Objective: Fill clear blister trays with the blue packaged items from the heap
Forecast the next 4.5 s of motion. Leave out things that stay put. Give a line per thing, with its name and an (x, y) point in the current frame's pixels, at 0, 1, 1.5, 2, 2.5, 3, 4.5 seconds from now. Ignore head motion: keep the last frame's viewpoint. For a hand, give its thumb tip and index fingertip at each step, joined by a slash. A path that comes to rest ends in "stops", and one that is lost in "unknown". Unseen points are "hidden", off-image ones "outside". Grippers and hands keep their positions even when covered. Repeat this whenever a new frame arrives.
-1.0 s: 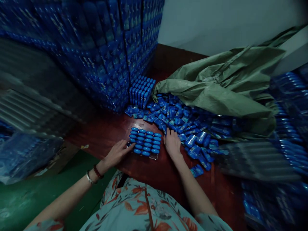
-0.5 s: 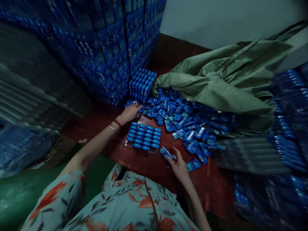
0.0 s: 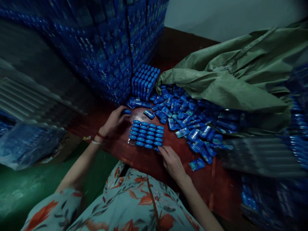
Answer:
clear blister tray of blue packs: (146, 135) (146, 133) (148, 108) (151, 71) (147, 63) (148, 61) (148, 61)
blue packaged item: (158, 150) (157, 143) hidden hidden hidden hidden hidden
blue packaged item: (126, 112) (132, 135) hidden hidden hidden hidden hidden
left hand: (128, 115)/(128, 111) (129, 142)/(133, 145) unknown

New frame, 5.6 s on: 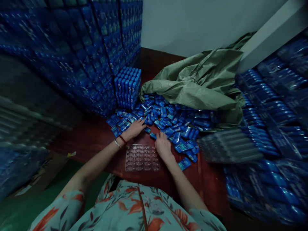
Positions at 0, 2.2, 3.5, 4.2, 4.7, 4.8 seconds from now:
clear blister tray: (142, 158) (142, 158) (142, 158) (136, 163) (137, 160) (137, 158)
blue packaged item: (154, 136) (140, 148) stops
blue packaged item: hidden (117, 132) (128, 156) (130, 155) hidden hidden
left hand: (143, 128)/(146, 127) (121, 137)/(120, 129) (124, 162)/(132, 157) (127, 160)/(133, 154) (145, 154)/(146, 144) (145, 154)/(146, 144)

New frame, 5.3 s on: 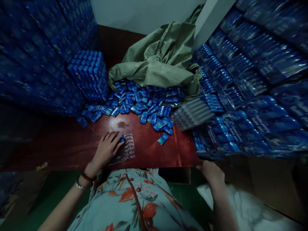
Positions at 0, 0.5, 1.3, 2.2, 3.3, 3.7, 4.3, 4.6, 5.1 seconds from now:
clear blister tray: (120, 149) (120, 148) (102, 145) stops
blue packaged item: hidden hidden (93, 119) (105, 147) (98, 142) stops
blue packaged item: (163, 139) (163, 139) (134, 128) (117, 144) (109, 140) stops
blue packaged item: hidden hidden hidden (78, 122) (92, 153) (104, 150) (106, 147) stops
blue packaged item: hidden hidden hidden hidden (125, 149) (119, 146) (116, 144) stops
left hand: (123, 142)/(123, 133) (119, 142)/(121, 133) (97, 122)/(97, 121) (109, 152)/(116, 146) (94, 154)/(92, 149) (105, 155)/(110, 148) (108, 154)/(113, 148) (100, 133)/(103, 129) (104, 117)/(101, 116)
right hand: (199, 166)/(201, 168) (170, 142)/(171, 136) (133, 125)/(134, 121) (119, 146)/(114, 146) (131, 149)/(127, 145) (128, 146)/(117, 146) (119, 146)/(114, 144) (119, 117)/(113, 113) (128, 125)/(123, 122)

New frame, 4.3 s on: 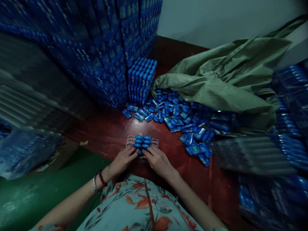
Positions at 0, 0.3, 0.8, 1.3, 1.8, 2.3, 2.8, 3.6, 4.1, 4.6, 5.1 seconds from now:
blue packaged item: hidden (138, 117) (139, 120) (139, 120) (132, 157) (137, 156) (134, 155) (138, 152) stops
blue packaged item: hidden hidden (155, 133) (158, 156) (147, 156) (145, 156) (143, 155) (147, 154) stops
blue packaged item: hidden hidden hidden (124, 114) (124, 114) (124, 114) (124, 114) (125, 112) (119, 140) (115, 146) (136, 159)
blue packaged item: hidden hidden hidden hidden (144, 115) (144, 115) (144, 115) (142, 114) (168, 158) (147, 160) (146, 160)
left hand: (135, 157)/(141, 153) (134, 134)/(136, 131) (139, 119)/(136, 117) (139, 121)/(137, 119) (127, 161)/(130, 156) (134, 160)/(141, 154) (134, 158)/(142, 154) (132, 116)/(129, 113) (115, 141)/(116, 134) (115, 150)/(117, 144) (132, 163)/(138, 157)
right hand: (147, 154)/(143, 150) (154, 124)/(149, 118) (159, 136)/(155, 130) (161, 160)/(161, 154) (154, 159)/(148, 156) (150, 160)/(143, 158) (144, 159)/(140, 157) (144, 116)/(141, 114) (168, 156)/(168, 149) (153, 163)/(145, 159) (149, 163)/(143, 158)

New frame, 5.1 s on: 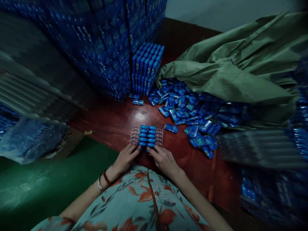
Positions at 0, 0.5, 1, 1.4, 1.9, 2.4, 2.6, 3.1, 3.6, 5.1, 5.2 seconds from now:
blue packaged item: (138, 102) (138, 102) (139, 102) (131, 118) (133, 126) (135, 125) (136, 124) hidden hidden (139, 119) (139, 119)
blue packaged item: (171, 128) (171, 128) (171, 127) (174, 131) (166, 130) (161, 129) (161, 128) hidden hidden (163, 125) (163, 125)
blue packaged item: hidden hidden hidden (135, 94) (135, 94) (135, 94) (135, 94) (135, 94) (135, 94) (115, 124) (118, 130)
blue packaged item: hidden hidden hidden hidden hidden hidden hidden hidden hidden (169, 142) (166, 135)
left hand: (135, 152)/(142, 147) (138, 152)/(145, 147) (141, 101)/(134, 98) (131, 119)/(131, 115) (131, 125)/(132, 122) (127, 130)/(134, 125) (129, 126)/(135, 124) (135, 126)/(138, 127) (133, 125)/(139, 125) (116, 130)/(118, 123) (116, 134)/(117, 125)
right hand: (152, 152)/(146, 148) (153, 152)/(147, 144) (172, 130)/(174, 125) (176, 134)/(175, 131) (168, 134)/(167, 128) (165, 133)/(164, 131) (165, 130)/(164, 130) (164, 129)/(160, 126) (162, 127)/(159, 127) (173, 143)/(172, 139) (170, 139)/(168, 136)

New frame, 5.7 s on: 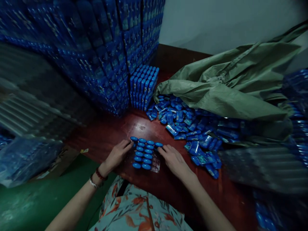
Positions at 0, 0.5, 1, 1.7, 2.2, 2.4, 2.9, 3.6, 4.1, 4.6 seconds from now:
blue packaged item: hidden hidden (154, 114) (129, 127) (131, 145) (133, 145) stops
blue packaged item: hidden hidden (172, 129) (161, 134) (175, 138) (176, 154) (159, 152) stops
blue packaged item: hidden hidden hidden (148, 117) (148, 117) (148, 117) (148, 117) (148, 116) (124, 132) (129, 148)
blue packaged item: hidden hidden hidden hidden hidden hidden hidden (170, 124) (175, 159) (159, 158)
left hand: (128, 148)/(135, 143) (131, 145)/(138, 139) (155, 113)/(153, 111) (132, 126)/(132, 124) (128, 149)/(132, 143) (130, 151)/(139, 144) (132, 149)/(141, 146) (147, 118)/(150, 114) (126, 132)/(126, 129) (126, 150)/(129, 146)
right hand: (167, 154)/(157, 149) (161, 152)/(155, 149) (174, 135)/(174, 129) (168, 139)/(155, 134) (177, 141)/(179, 134) (180, 156)/(182, 151) (164, 156)/(156, 154) (166, 125)/(169, 117) (179, 157)/(179, 151) (165, 161)/(158, 157)

